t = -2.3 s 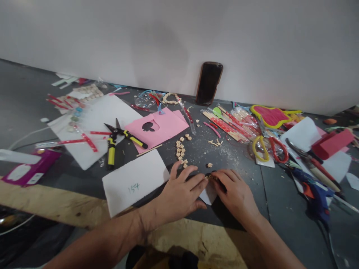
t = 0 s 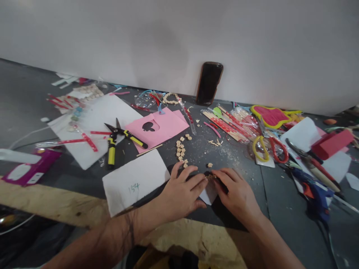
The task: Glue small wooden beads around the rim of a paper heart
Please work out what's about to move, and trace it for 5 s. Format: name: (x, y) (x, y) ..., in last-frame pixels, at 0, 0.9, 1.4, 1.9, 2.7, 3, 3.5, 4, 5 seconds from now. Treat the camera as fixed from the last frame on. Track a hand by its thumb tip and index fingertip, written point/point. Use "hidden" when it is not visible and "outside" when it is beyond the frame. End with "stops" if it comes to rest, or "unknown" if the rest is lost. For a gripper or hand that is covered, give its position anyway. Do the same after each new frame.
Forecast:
right hand: (216, 180)/(211, 172) (216, 180)/(210, 171) (215, 179)/(210, 174) (216, 179)/(211, 175) (216, 185)/(214, 184) (215, 185)/(213, 182) (219, 179)/(214, 172) (217, 179)/(210, 175) (224, 177)/(221, 170)

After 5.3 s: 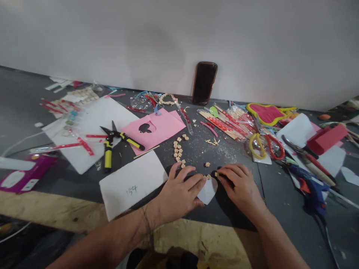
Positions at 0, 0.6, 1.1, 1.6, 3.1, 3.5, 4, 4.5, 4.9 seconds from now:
small wooden bead: (208, 164) (208, 164) (208, 164) (215, 175) (213, 177) (219, 173) (213, 175) (217, 174) (219, 173)
left hand: (206, 204)/(207, 181) (205, 204)/(206, 181) (205, 204)/(206, 181) (205, 204)/(206, 180) (205, 203)/(206, 179) (191, 180)/(201, 175) (193, 181)/(199, 177) (193, 182)/(200, 179) (194, 182)/(200, 181)
right hand: (220, 176)/(217, 172) (219, 172)/(213, 166) (210, 164)/(207, 160) (218, 178)/(213, 172) (218, 180)/(212, 172) (222, 177)/(218, 170) (216, 179)/(210, 170) (215, 177)/(210, 172) (224, 181)/(219, 176)

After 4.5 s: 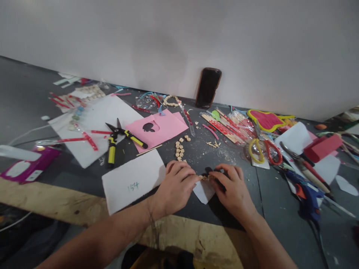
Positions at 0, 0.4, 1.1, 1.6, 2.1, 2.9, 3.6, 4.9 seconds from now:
left hand: (194, 182)/(200, 179) (195, 182)/(201, 181) (201, 192)/(204, 182) stops
right hand: (215, 178)/(210, 173) (223, 182)/(219, 177) (219, 192)/(215, 189) (213, 179)/(208, 177) (213, 179)/(207, 176) (217, 178)/(211, 174) (218, 183)/(213, 178) (215, 182)/(212, 179)

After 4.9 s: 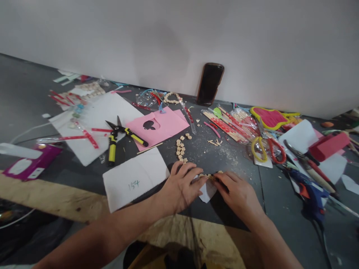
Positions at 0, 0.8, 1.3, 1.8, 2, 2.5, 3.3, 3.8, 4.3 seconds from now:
small wooden bead: hidden (220, 173) (218, 182) stops
left hand: (202, 191)/(207, 177) (202, 192)/(207, 177) (200, 186)/(206, 176) (200, 187)/(206, 177) (201, 188)/(206, 177) (190, 176)/(201, 170) (185, 164)/(188, 159) (189, 162)/(187, 159) (190, 159)/(188, 160)
right hand: (217, 180)/(213, 177) (223, 176)/(220, 171) (222, 183)/(220, 182) (220, 183)/(217, 181) (220, 183)/(217, 181) (226, 178)/(223, 172) (255, 170)/(249, 162) (244, 173)/(236, 166) (243, 175)/(233, 167)

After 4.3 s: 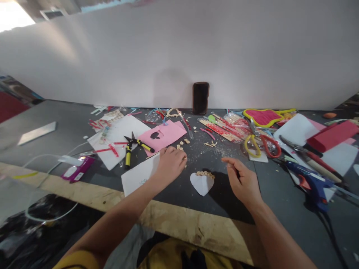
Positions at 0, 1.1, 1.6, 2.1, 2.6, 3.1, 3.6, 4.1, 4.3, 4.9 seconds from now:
small wooden bead: hidden (189, 175) (194, 173) stops
left hand: (186, 158)/(185, 160) (189, 177)/(189, 174) (193, 173)/(194, 173) (194, 172)/(194, 172) (195, 172)/(194, 171) (193, 173)/(195, 170) (194, 172)/(195, 171) (195, 174)/(194, 171) (194, 173)/(195, 170) (187, 167)/(191, 166)

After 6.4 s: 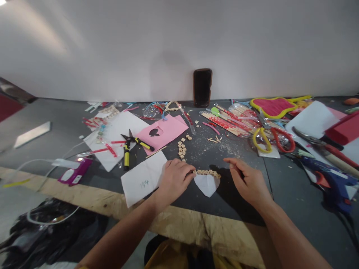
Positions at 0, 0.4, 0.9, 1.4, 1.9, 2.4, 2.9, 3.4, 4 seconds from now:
small wooden bead: (184, 160) (184, 160) (184, 160) (184, 160) (182, 158) (182, 160) (187, 170) (187, 174) hidden
left hand: (196, 173)/(194, 172) (196, 173)/(195, 172) (194, 173)/(194, 170) (182, 163)/(183, 161) (182, 160)/(182, 156) (182, 161)/(182, 159) (185, 172)/(189, 169) (183, 177)/(190, 171) (192, 170)/(192, 168)

